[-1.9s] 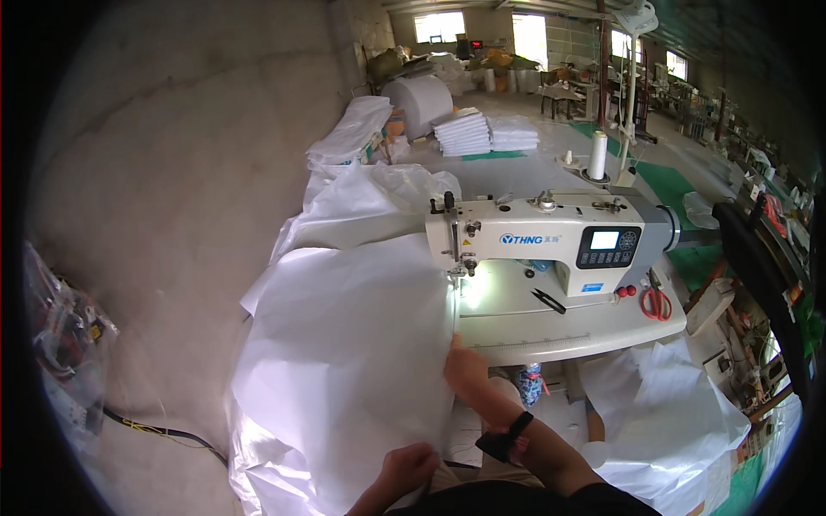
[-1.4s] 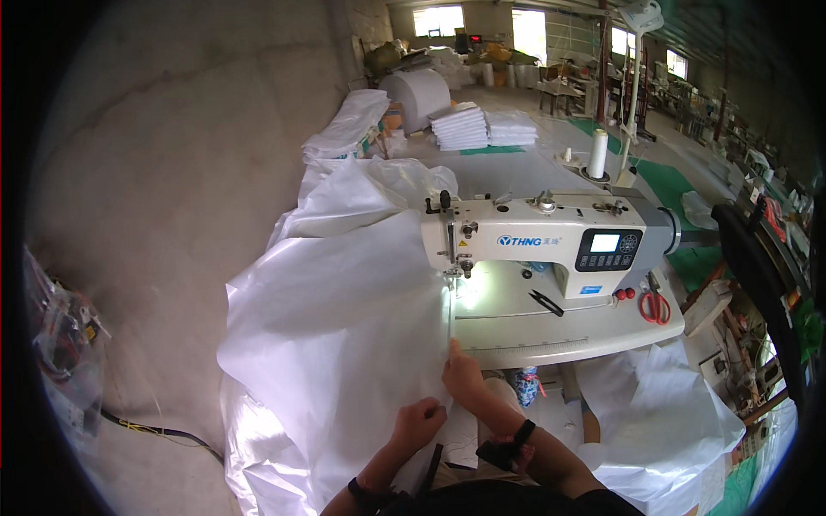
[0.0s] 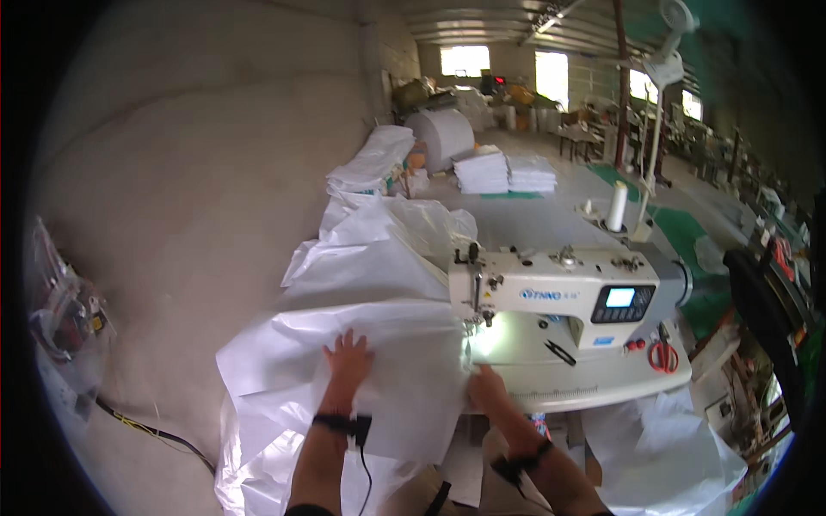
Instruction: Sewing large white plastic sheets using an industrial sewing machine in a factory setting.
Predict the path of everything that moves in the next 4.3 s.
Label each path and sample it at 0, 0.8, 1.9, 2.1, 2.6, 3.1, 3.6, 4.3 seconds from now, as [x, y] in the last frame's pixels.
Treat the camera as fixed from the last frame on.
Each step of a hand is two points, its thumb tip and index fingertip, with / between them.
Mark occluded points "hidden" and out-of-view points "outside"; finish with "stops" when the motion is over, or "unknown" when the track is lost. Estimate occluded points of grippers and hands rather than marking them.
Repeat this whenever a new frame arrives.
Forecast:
large white plastic sheet: [351, 368] [358, 359] [348, 373] [346, 374] [361, 373] [359, 375] [359, 372] [353, 398]
left hand: [374, 356]/[364, 339] [355, 309]/[368, 299] [371, 392]/[364, 375] [362, 379]/[357, 360] [358, 363]/[355, 351] [357, 358]/[353, 344] [358, 353]/[357, 339] [368, 424]/[365, 423]
right hand: [475, 375]/[475, 372] [415, 449]/[409, 449] [401, 426]/[414, 435] [386, 417]/[392, 424] [466, 475]/[464, 472] [458, 493]/[458, 489] [472, 470]/[462, 461] [449, 433]/[443, 435]

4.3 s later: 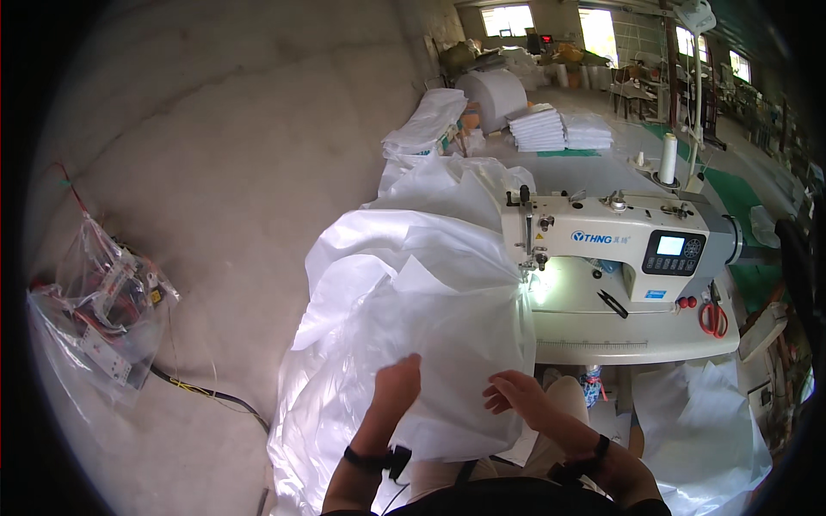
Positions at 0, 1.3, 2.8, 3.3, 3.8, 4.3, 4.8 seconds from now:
large white plastic sheet: [407, 342] [426, 337] [420, 341] [410, 338] [407, 341] [411, 336] [403, 332]
left hand: [420, 368]/[417, 368] [517, 375]/[506, 371] [508, 395]/[504, 395] [455, 369]/[454, 366] [496, 396]/[499, 397] [489, 391]/[484, 392] [493, 408]/[484, 410]
right hand: [498, 379]/[492, 381] [538, 390]/[530, 392] [514, 425]/[527, 421] [473, 453]/[465, 449] [464, 466]/[475, 470] [476, 449]/[476, 456] [446, 449]/[444, 447]

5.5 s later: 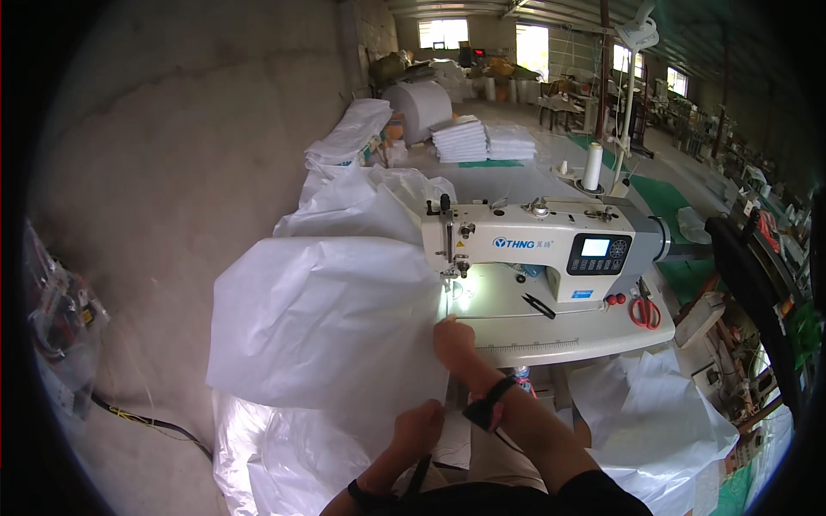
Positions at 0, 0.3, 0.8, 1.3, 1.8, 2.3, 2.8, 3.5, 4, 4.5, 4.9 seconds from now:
large white plastic sheet: [329, 351] [334, 346] [332, 339] [336, 321] [337, 317] [334, 314] [327, 323] [324, 325] [364, 290] [469, 320] [499, 316]
left hand: [445, 413]/[438, 414] [445, 388]/[442, 384] [389, 359]/[377, 333] [370, 317]/[357, 299] [374, 303]/[359, 289] [374, 304]/[358, 289] [328, 331]/[316, 312] [245, 355]/[246, 349] [237, 461]/[251, 445] outside/[388, 498] [392, 495]/[425, 461]
right hand: [445, 336]/[453, 323] [446, 353]/[454, 332] [447, 356]/[451, 335] [447, 328]/[450, 317] [449, 315]/[453, 299] [447, 315]/[450, 302] [449, 321]/[449, 309] [453, 327]/[453, 321] [404, 399]/[390, 390] [446, 442]/[449, 441] [476, 441]/[470, 446]

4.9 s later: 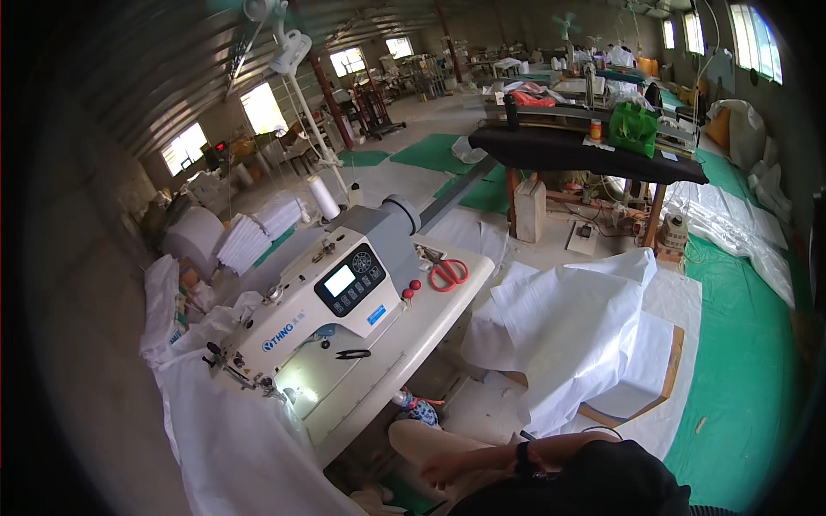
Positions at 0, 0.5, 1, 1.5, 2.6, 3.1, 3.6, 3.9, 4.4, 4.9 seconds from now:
large white plastic sheet: [239, 445] [225, 441] [222, 441] [222, 442] [279, 505] [256, 498] [211, 475] [224, 465] [259, 499] [257, 510]
left hand: outside outside outside outside outside [269, 501]/[252, 494] [240, 515]/[226, 509] [236, 493]/[224, 486] [226, 495]/[220, 484] [299, 506]/[283, 499]
right hand: [425, 478]/[427, 484] [421, 479]/[417, 484] [426, 475]/[417, 480] [424, 474]/[415, 483] outside [339, 490]/[333, 485] [256, 499]/[249, 493] [253, 495]/[245, 487] outside [321, 501]/[325, 509]

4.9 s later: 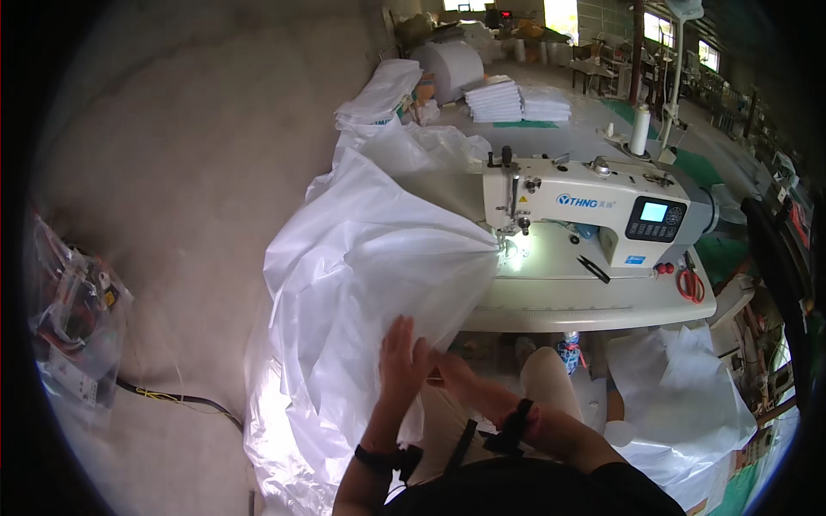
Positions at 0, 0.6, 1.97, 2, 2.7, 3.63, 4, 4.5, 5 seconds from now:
large white plastic sheet: [368, 310] [371, 299] [384, 324] [384, 324] [388, 316] [395, 325] [395, 327] [389, 336] [391, 323]
left hand: [426, 343]/[417, 325] [401, 299]/[392, 278] [473, 370]/[467, 366] [475, 370]/[469, 366] [339, 235]/[344, 228] [449, 397]/[443, 397] [444, 391]/[447, 384] [471, 419]/[469, 420] [504, 317]/[497, 319]
right hand: [432, 350]/[422, 357] [428, 409]/[432, 365] [479, 357]/[476, 361] [477, 356]/[474, 361] [474, 365]/[470, 373] [481, 362]/[471, 371] [480, 366]/[473, 361] [482, 366]/[480, 363] [516, 343]/[516, 346]

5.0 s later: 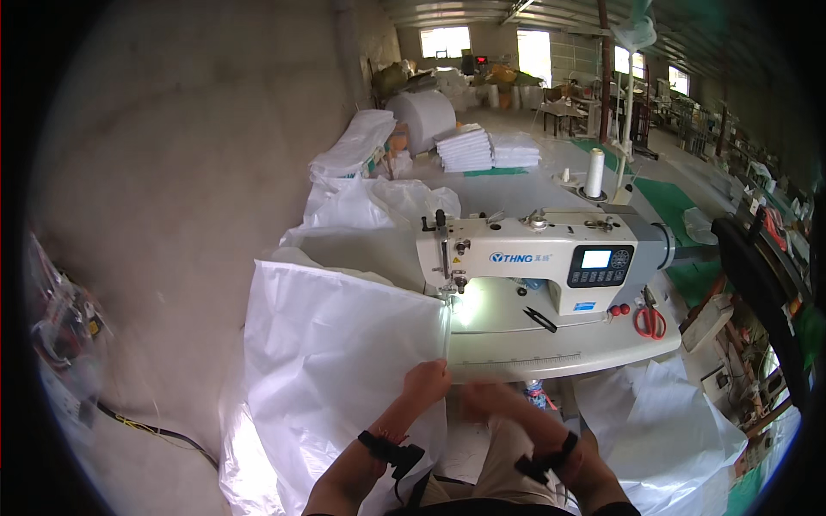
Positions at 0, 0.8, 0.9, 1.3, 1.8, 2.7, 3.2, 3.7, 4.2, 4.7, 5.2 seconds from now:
large white plastic sheet: [342, 374] [344, 362] [343, 361] [341, 371] [344, 379] [341, 365] [342, 343] [340, 327] [349, 295] [347, 250] [328, 330]
left hand: [449, 369]/[444, 371] [453, 383]/[448, 383] [451, 385]/[445, 386] [450, 387]/[445, 389] [450, 406]/[443, 409] [448, 396]/[441, 397] [364, 348]/[352, 332] [368, 335]/[360, 321] [325, 348]/[323, 337] [328, 294]/[333, 286] [320, 329]/[319, 314]
right hand: [460, 393]/[463, 396] [450, 325]/[451, 320] [450, 324]/[453, 319] [454, 330]/[460, 323] [423, 452]/[421, 452] [448, 365]/[452, 349] [446, 324]/[450, 332] [418, 409]/[421, 412] [346, 409]/[337, 414] [393, 431]/[388, 431] [409, 449]/[408, 449]

